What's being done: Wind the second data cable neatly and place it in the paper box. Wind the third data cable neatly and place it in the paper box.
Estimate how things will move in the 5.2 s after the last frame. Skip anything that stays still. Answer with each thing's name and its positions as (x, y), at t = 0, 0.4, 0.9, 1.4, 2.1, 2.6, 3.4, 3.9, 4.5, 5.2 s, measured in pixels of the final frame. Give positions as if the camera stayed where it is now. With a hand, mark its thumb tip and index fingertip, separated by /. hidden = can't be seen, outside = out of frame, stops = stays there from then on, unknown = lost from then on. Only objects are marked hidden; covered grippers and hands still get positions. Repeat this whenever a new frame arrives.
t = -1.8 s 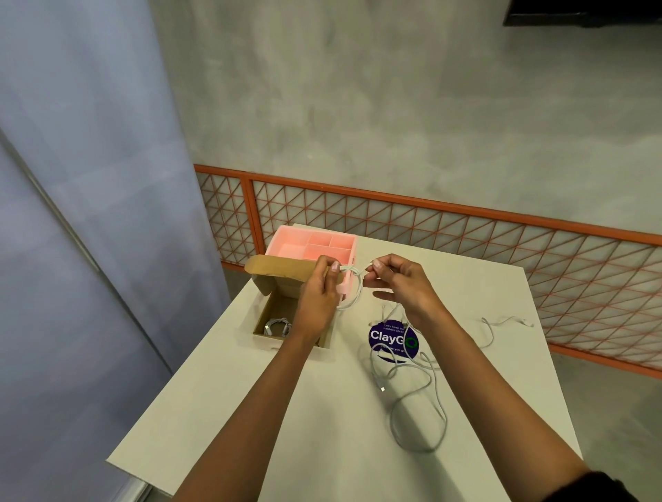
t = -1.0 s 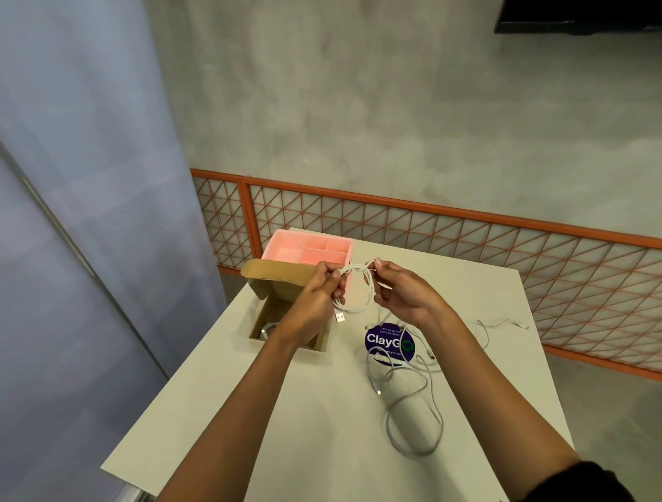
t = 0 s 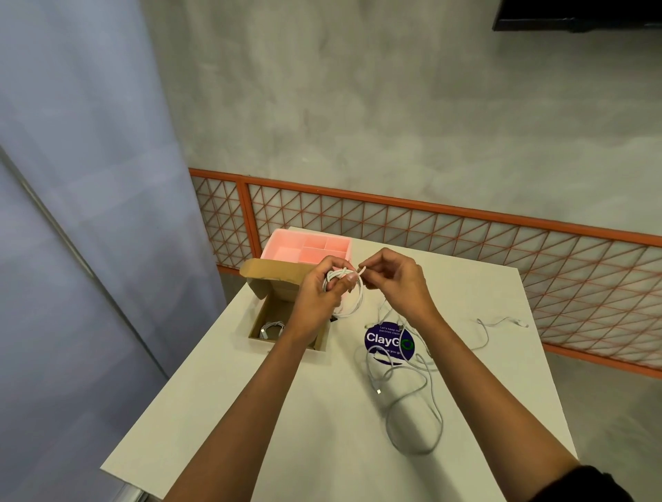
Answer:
white data cable: (345, 291) (339, 291) (338, 294) (337, 308) (347, 323) (349, 336) (293, 320) (292, 324) (300, 334) (300, 334)
left hand: (356, 273)/(355, 271) (350, 271)/(345, 268) (347, 273)/(340, 271) (345, 292)/(343, 289) (352, 325)/(353, 304) (340, 341)/(338, 326) (283, 319)/(283, 312) (283, 324)/(284, 318) (290, 325)/(293, 325) (310, 322)/(313, 324)
right hand: (363, 272)/(363, 268) (360, 280)/(349, 280) (353, 303)/(342, 298) (360, 313)/(346, 301) (359, 325)/(356, 313) (362, 334)/(361, 328) (305, 323)/(307, 319) (306, 317)/(308, 319) (315, 330)/(318, 324) (334, 325)/(338, 329)

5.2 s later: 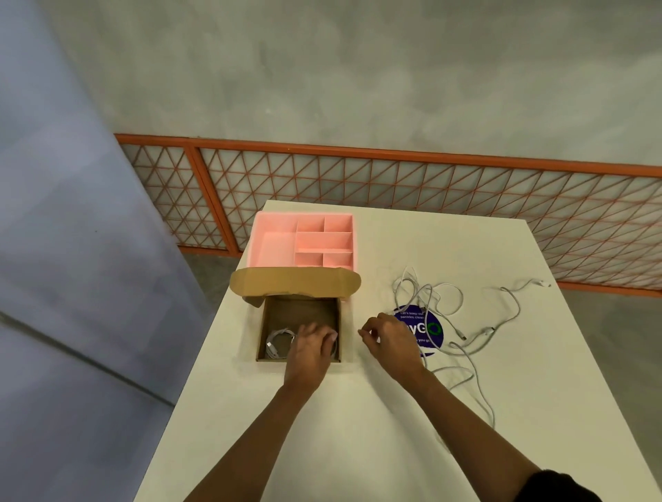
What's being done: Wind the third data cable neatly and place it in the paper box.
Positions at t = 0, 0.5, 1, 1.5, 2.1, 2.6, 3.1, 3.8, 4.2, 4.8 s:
light gray data cable: (462, 385) (451, 393) (460, 394) (470, 401) (485, 393) (476, 384) (474, 383) (414, 353) (426, 358) (467, 358)
left hand: (331, 331)/(332, 330) (405, 360)/(402, 351) (403, 335)/(403, 341) (411, 335)/(421, 349) (442, 359)/(468, 380) (450, 347)/(476, 350) (483, 371)/(484, 340) (421, 328)/(434, 318) (438, 328)/(441, 316) (455, 334)/(492, 334)
right hand: (360, 329)/(364, 331) (420, 353)/(431, 366) (437, 373)/(446, 380) (445, 386)/(446, 396) (464, 343)/(470, 345) (462, 317)/(461, 327) (469, 325)/(469, 345) (445, 384)/(452, 413) (450, 393)/(468, 425) (479, 297)/(472, 298)

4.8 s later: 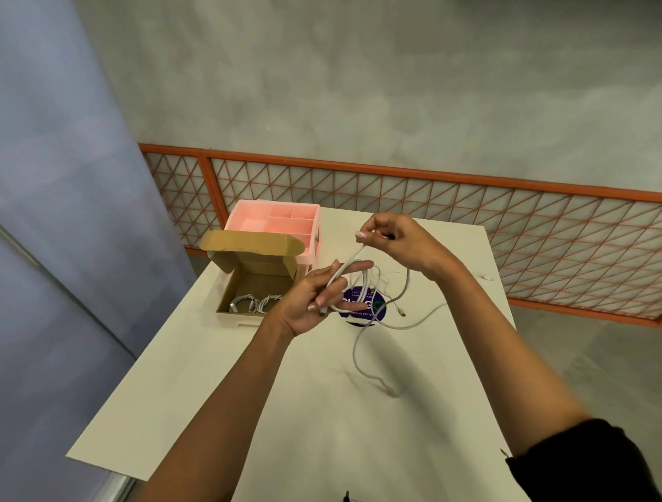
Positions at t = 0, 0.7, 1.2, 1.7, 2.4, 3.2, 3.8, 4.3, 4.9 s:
light gray data cable: (360, 293) (362, 286) (363, 282) (366, 283) (347, 268) (345, 271) (368, 276) (366, 274) (375, 283)
left hand: (344, 266)/(374, 269) (347, 256)/(350, 269) (344, 250)/(346, 259) (355, 257)/(360, 269) (335, 239)/(350, 225) (348, 246)/(351, 234) (357, 244)/(358, 265) (348, 241)/(354, 262) (356, 253)/(354, 271)
right hand: (356, 234)/(357, 239) (364, 254)/(357, 274) (355, 242)/(360, 268) (363, 216)/(360, 236) (361, 278)/(355, 295) (348, 272)/(363, 298) (359, 241)/(357, 250) (362, 225)/(379, 257) (369, 226)/(377, 249)

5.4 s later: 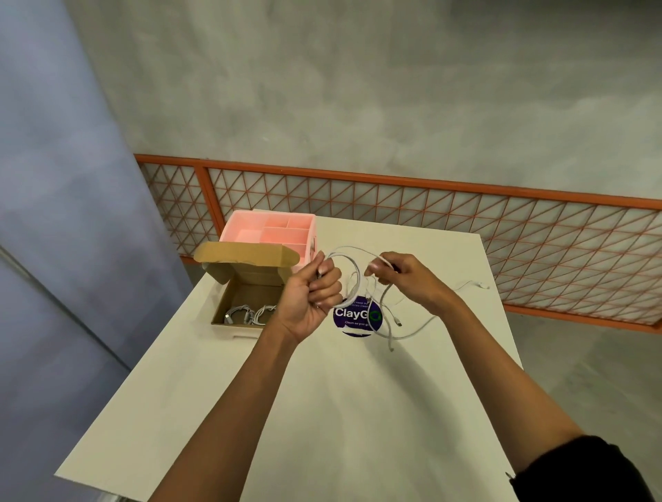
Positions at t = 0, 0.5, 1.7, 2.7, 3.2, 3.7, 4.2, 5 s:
light gray data cable: (350, 279) (355, 289) (349, 295) (338, 307) (337, 303) (348, 314) (348, 310) (343, 299)
left hand: (326, 254)/(326, 271) (339, 257)/(325, 283) (334, 266)/(322, 292) (327, 283)/(328, 305) (327, 282)/(328, 306) (341, 282)/(346, 303) (336, 285)/(344, 288) (333, 277)/(338, 285)
right hand: (371, 263)/(366, 274) (384, 271)/(382, 275) (340, 293)/(342, 304) (367, 237)/(358, 246) (354, 299)/(370, 294) (346, 312)/(348, 314) (365, 282)/(360, 287) (393, 268)/(384, 258)

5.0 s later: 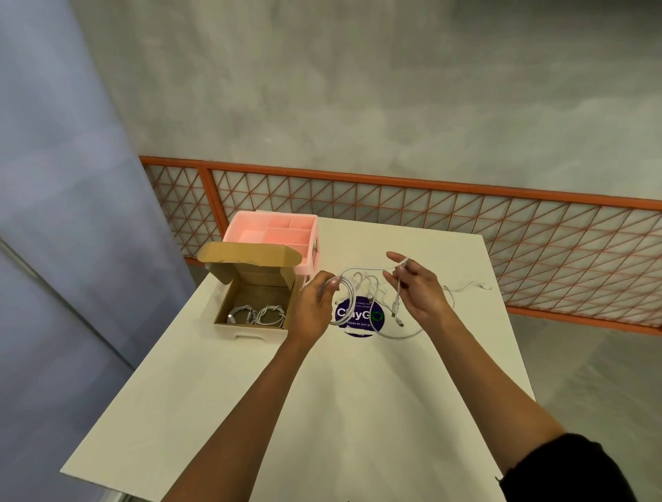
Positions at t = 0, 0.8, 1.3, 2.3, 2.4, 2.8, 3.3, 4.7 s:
light gray data cable: (344, 299) (349, 298) (340, 293) (323, 306) (326, 306) (338, 304) (335, 303) (337, 292)
left hand: (335, 277)/(339, 285) (346, 279)/(345, 288) (335, 274)/(335, 283) (320, 288)/(321, 291) (319, 289)/(324, 295) (321, 296)/(330, 297) (339, 285)/(337, 286) (334, 272)/(335, 276)
right hand: (395, 269)/(386, 259) (352, 294)/(349, 290) (345, 300)/(348, 290) (371, 234)/(359, 240) (383, 231)/(371, 236) (405, 239)/(398, 235) (408, 245)/(402, 238) (342, 289)/(332, 291)

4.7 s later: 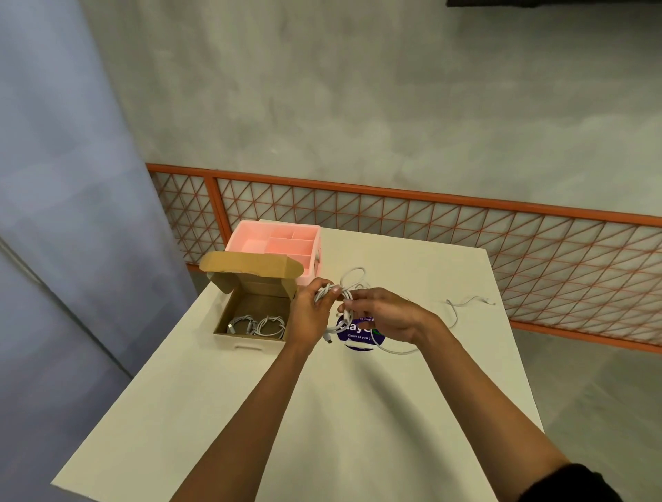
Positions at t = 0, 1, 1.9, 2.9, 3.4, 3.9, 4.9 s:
light gray data cable: (338, 305) (324, 311) (322, 318) (329, 313) (340, 314) (337, 311) (329, 307)
left hand: (335, 285)/(337, 289) (320, 289)/(320, 291) (316, 287)/(322, 300) (335, 293)/(334, 294) (345, 295)/(342, 297) (342, 293)/(338, 295) (328, 283)/(325, 291)
right hand: (343, 302)/(333, 304) (348, 276)/(339, 292) (401, 236)/(395, 253) (373, 311)/(372, 314) (357, 296)/(346, 303) (343, 319)/(343, 311) (363, 256)/(355, 275)

